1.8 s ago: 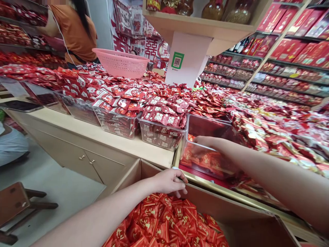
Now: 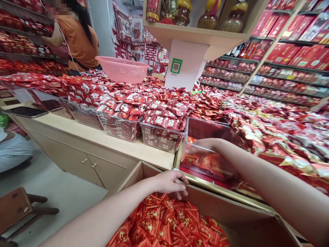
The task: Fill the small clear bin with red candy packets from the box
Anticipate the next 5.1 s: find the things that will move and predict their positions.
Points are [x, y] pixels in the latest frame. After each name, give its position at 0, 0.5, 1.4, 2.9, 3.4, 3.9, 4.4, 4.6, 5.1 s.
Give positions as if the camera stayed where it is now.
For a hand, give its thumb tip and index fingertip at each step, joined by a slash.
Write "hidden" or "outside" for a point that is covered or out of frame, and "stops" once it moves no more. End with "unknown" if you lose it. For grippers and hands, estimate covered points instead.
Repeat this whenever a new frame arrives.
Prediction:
red candy packet with gold characters: hidden [195, 154] [203, 165] [207, 173] [208, 137] [190, 156] [191, 157] [190, 157] hidden
left hand: [189, 190]/[187, 186] [189, 192]/[186, 186] [197, 164]/[196, 167] [207, 182]/[198, 171] [189, 181]/[190, 178] [184, 182]/[186, 182] [183, 179]/[185, 180] [183, 178]/[185, 180] [169, 214]/[175, 207]
right hand: [185, 156]/[188, 157] [190, 157]/[189, 158] [211, 151]/[213, 162] unknown

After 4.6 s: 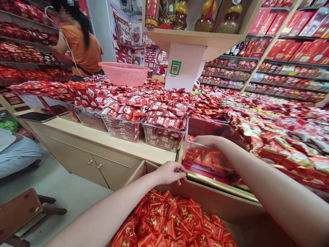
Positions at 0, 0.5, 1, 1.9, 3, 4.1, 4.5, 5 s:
red candy packet with gold characters: hidden hidden hidden hidden [184, 208] [194, 210] [194, 204] [194, 212]
left hand: [185, 174]/[187, 176] [173, 210]/[178, 204] [180, 219]/[182, 205] [175, 212]/[175, 206] [175, 213]/[179, 204] [196, 198]/[197, 193] [172, 222]/[173, 212] outside/[161, 232]
right hand: [186, 149]/[191, 152] [196, 203]/[196, 208] [192, 244]/[186, 221] [224, 230]/[218, 227] [187, 219]/[186, 209] [197, 208]/[200, 214] [196, 202]/[200, 210] [195, 208]/[198, 210]

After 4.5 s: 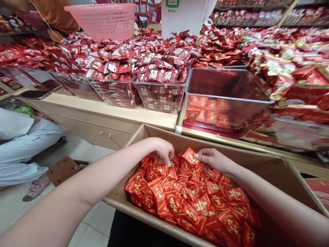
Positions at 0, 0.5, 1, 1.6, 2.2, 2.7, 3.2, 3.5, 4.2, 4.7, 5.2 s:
red candy packet with gold characters: [191, 157] [191, 163] [188, 162] [192, 147] [198, 147] [221, 99] hidden hidden hidden hidden hidden
left hand: [170, 171]/[172, 164] [160, 189]/[161, 178] [169, 167]/[172, 170] [189, 144]/[191, 135] [185, 156]/[187, 151] [180, 155]/[181, 150] [178, 156]/[180, 150] [176, 157]/[179, 150] [176, 158]/[178, 151] [175, 160]/[177, 152] [164, 175]/[172, 164]
right hand: [193, 155]/[197, 161] [193, 160]/[195, 162] [192, 168]/[192, 165] [196, 147]/[198, 150] [202, 156]/[201, 152] [217, 103]/[226, 96] [209, 115]/[206, 111] [201, 110]/[195, 108] [190, 107]/[195, 108] [186, 102]/[190, 109] [195, 89]/[195, 95]

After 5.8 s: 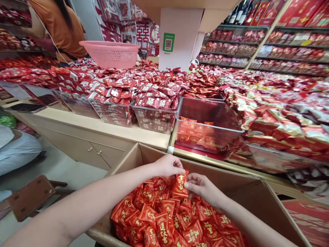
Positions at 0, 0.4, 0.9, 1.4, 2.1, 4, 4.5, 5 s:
red candy packet with gold characters: [181, 183] [185, 178] [191, 161] [190, 115] [184, 121] hidden hidden hidden
red candy packet with gold characters: hidden hidden hidden hidden hidden hidden [184, 174] [193, 172]
left hand: [186, 172]/[182, 172] [189, 171]/[186, 166] [190, 159]/[187, 158] [182, 178]/[185, 174] [171, 188]/[176, 176] [158, 207]/[164, 202] [190, 166]/[183, 166] [195, 174]/[191, 174]
right hand: [185, 184]/[185, 183] [185, 182]/[187, 179] [198, 165]/[197, 165] [195, 109]/[191, 107] [185, 128]/[185, 127] [179, 131]/[180, 136] [189, 177]/[190, 179] [197, 171]/[197, 173]

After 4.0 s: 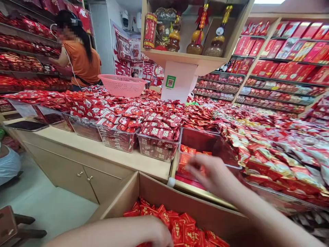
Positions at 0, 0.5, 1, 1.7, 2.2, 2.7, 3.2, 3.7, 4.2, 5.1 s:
red candy packet with gold characters: hidden [189, 215] [199, 213] [229, 161] hidden hidden hidden hidden hidden hidden
red candy packet with gold characters: hidden hidden hidden hidden hidden hidden hidden hidden [199, 240] [210, 166]
left hand: outside [196, 206]/[187, 204] [202, 216]/[197, 215] [187, 196]/[196, 183] [186, 211]/[197, 212] [184, 212]/[193, 216] outside outside outside [181, 233]/[185, 226]
right hand: [186, 167]/[186, 170] [196, 220]/[196, 223] [204, 212]/[203, 215] [230, 171]/[231, 160] [198, 161]/[195, 160] [197, 163]/[196, 162] [204, 213]/[200, 217] outside [204, 244]/[209, 246] [211, 170]/[214, 167]

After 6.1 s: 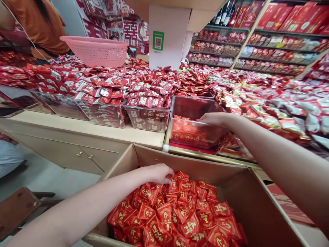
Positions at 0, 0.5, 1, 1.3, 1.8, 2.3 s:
red candy packet with gold characters: [173, 185] [173, 185] [173, 185] [178, 178] [182, 169] [185, 181]
left hand: [170, 183]/[172, 180] [168, 186]/[170, 181] [165, 188]/[168, 182] [177, 183]/[175, 170] [186, 173]/[181, 172] [176, 173]/[177, 169]
right hand: [191, 127]/[205, 129] [195, 119]/[199, 122] [192, 194]/[188, 185] [185, 178]/[186, 179] [184, 176]/[184, 174] [187, 180]/[189, 181]

